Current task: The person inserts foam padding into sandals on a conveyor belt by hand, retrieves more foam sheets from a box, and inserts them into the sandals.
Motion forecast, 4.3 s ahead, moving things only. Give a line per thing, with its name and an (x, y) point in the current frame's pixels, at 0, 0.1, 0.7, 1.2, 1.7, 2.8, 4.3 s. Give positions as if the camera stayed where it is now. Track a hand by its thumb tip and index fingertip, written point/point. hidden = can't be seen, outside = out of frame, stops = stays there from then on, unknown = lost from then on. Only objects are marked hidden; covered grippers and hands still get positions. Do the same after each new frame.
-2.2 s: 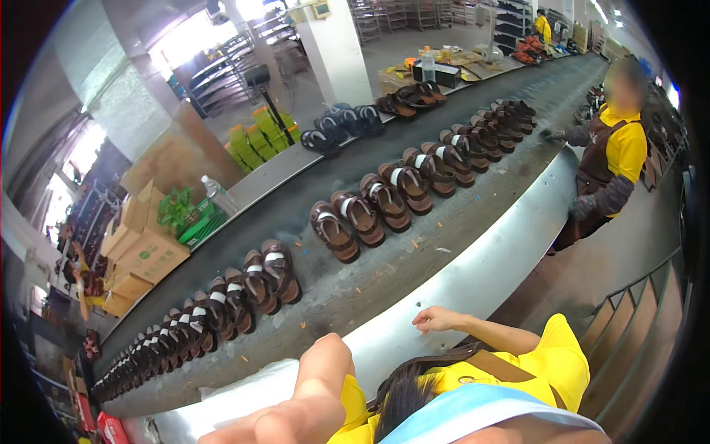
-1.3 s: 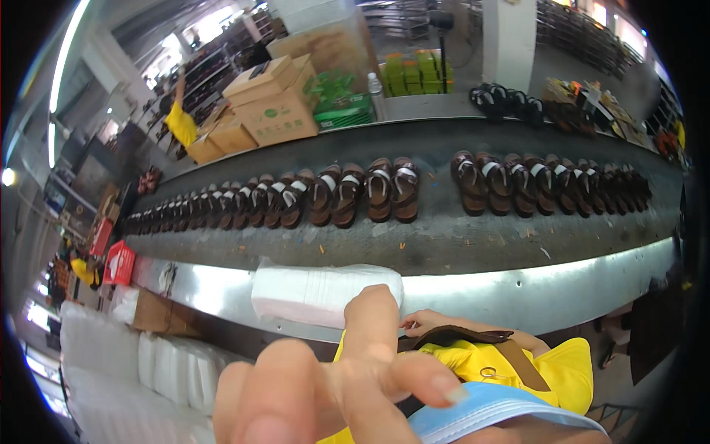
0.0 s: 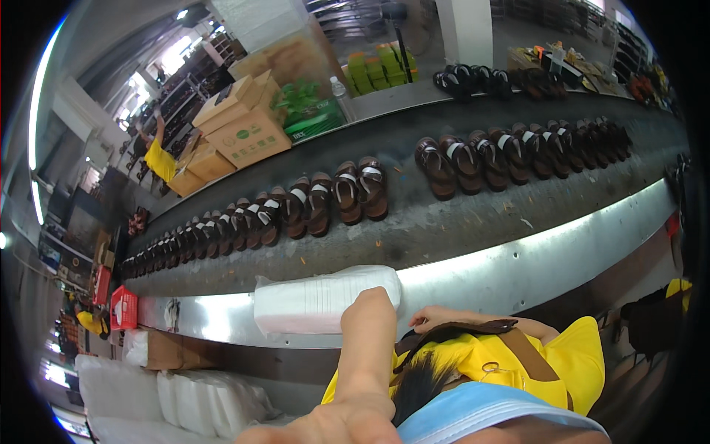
left hand: outside outside outside (442, 431)/(432, 341) outside/(613, 415) unknown
right hand: (416, 331)/(411, 326) (418, 330)/(413, 324) (428, 317)/(423, 312) (435, 316)/(430, 312) (442, 315)/(436, 311) (457, 310)/(453, 306) (479, 305)/(471, 302)

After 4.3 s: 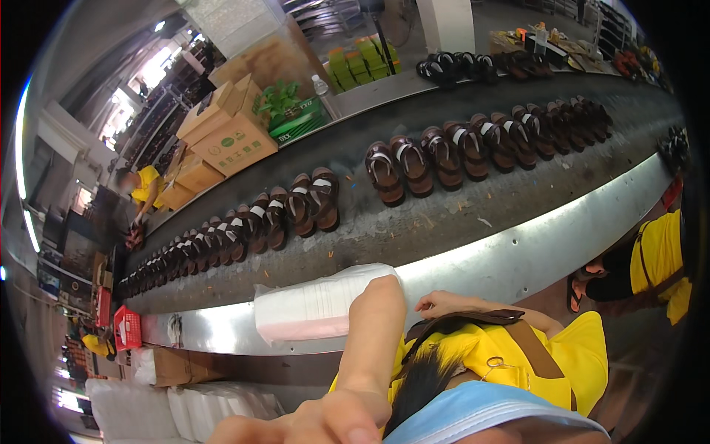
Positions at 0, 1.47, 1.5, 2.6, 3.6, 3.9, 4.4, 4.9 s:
left hand: outside outside outside (634, 337)/(630, 337) (524, 166)/(522, 147) (516, 177)/(511, 146) (563, 225)/(547, 174) (563, 220)/(557, 171)
right hand: (423, 316)/(418, 311) (446, 309)/(440, 305) (446, 310)/(440, 305) (458, 303)/(452, 298) (473, 301)/(467, 296) (478, 289)/(472, 287) (577, 134)/(529, 138) (583, 132)/(541, 133)

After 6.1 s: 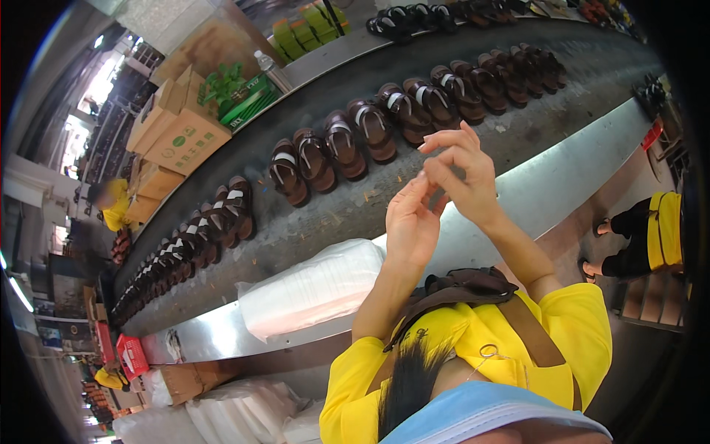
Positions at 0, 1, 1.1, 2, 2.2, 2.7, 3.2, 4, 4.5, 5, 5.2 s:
left hand: (417, 178)/(431, 172) (459, 194)/(455, 196) (461, 192)/(456, 196) (449, 160)/(456, 150) (456, 158)/(463, 149) (503, 164)/(494, 145) (529, 162)/(526, 154) (505, 142)/(507, 159) (511, 144)/(506, 150) (516, 141)/(511, 148) (518, 139)/(514, 149)
right hand: (434, 164)/(438, 170) (468, 195)/(457, 190) (469, 197)/(460, 190) (487, 149)/(485, 154) (491, 151)/(488, 146) (495, 155)/(492, 113) (505, 166)/(473, 130) (509, 159)/(510, 129) (514, 152)/(516, 128) (519, 150)/(520, 127) (522, 148)/(521, 127)

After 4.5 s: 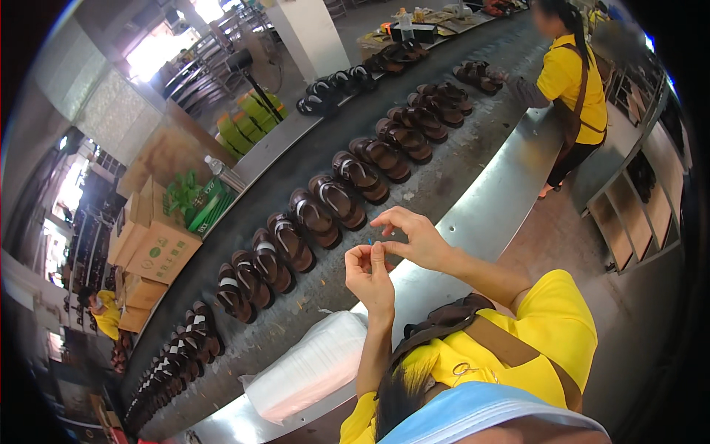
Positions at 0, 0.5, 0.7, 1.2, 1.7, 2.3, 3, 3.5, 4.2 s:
left hand: (375, 244)/(373, 251) (385, 235)/(383, 243) (387, 231)/(388, 241) (390, 224)/(396, 233) (398, 216)/(405, 224) (413, 207)/(415, 218) (414, 200)/(418, 209) (425, 197)/(426, 205) (444, 188)/(443, 197)
right hand: (383, 249)/(377, 225) (391, 241)/(386, 218) (395, 238)/(389, 216) (397, 233)/(390, 223) (406, 226)/(394, 228) (418, 216)/(411, 203) (423, 210)/(416, 201) (434, 206)/(428, 204) (450, 195)/(446, 194)

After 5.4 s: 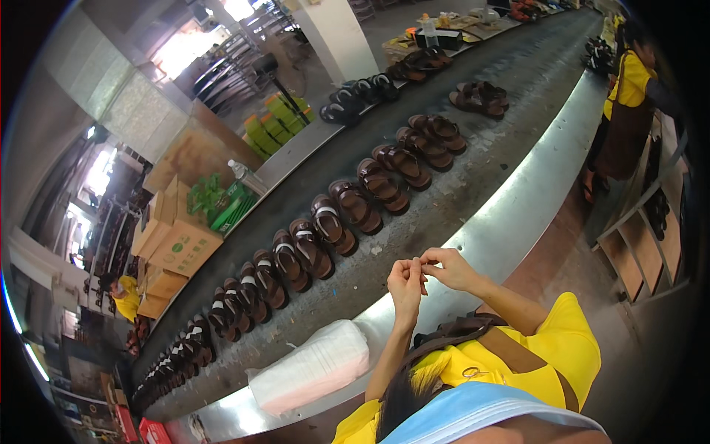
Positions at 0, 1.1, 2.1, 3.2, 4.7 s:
left hand: (416, 259)/(419, 266) (420, 243)/(422, 250) (452, 234)/(453, 230) (463, 223)/(464, 221) (474, 210)/(472, 211)
right hand: (423, 268)/(422, 267) (425, 250)/(419, 261) (456, 229)/(455, 229) (468, 219)/(463, 220) (480, 208)/(479, 208)

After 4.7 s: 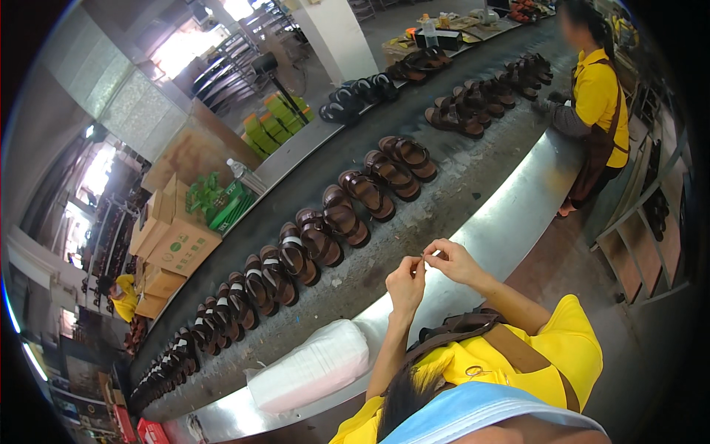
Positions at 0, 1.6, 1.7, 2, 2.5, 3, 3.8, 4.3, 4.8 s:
left hand: (420, 261)/(419, 261) (449, 243)/(445, 241) (450, 241)/(446, 240) (455, 237)/(451, 235) (463, 231)/(460, 229) (468, 228)/(468, 229) (472, 222)/(469, 224) (473, 221)/(470, 223) (480, 217)/(477, 219)
right hand: (427, 260)/(427, 258) (454, 245)/(456, 241) (455, 243)/(457, 240) (461, 239)/(464, 235) (468, 232)/(471, 227) (474, 223)/(472, 222) (478, 212)/(476, 213) (478, 206)/(475, 206) (483, 201)/(480, 202)

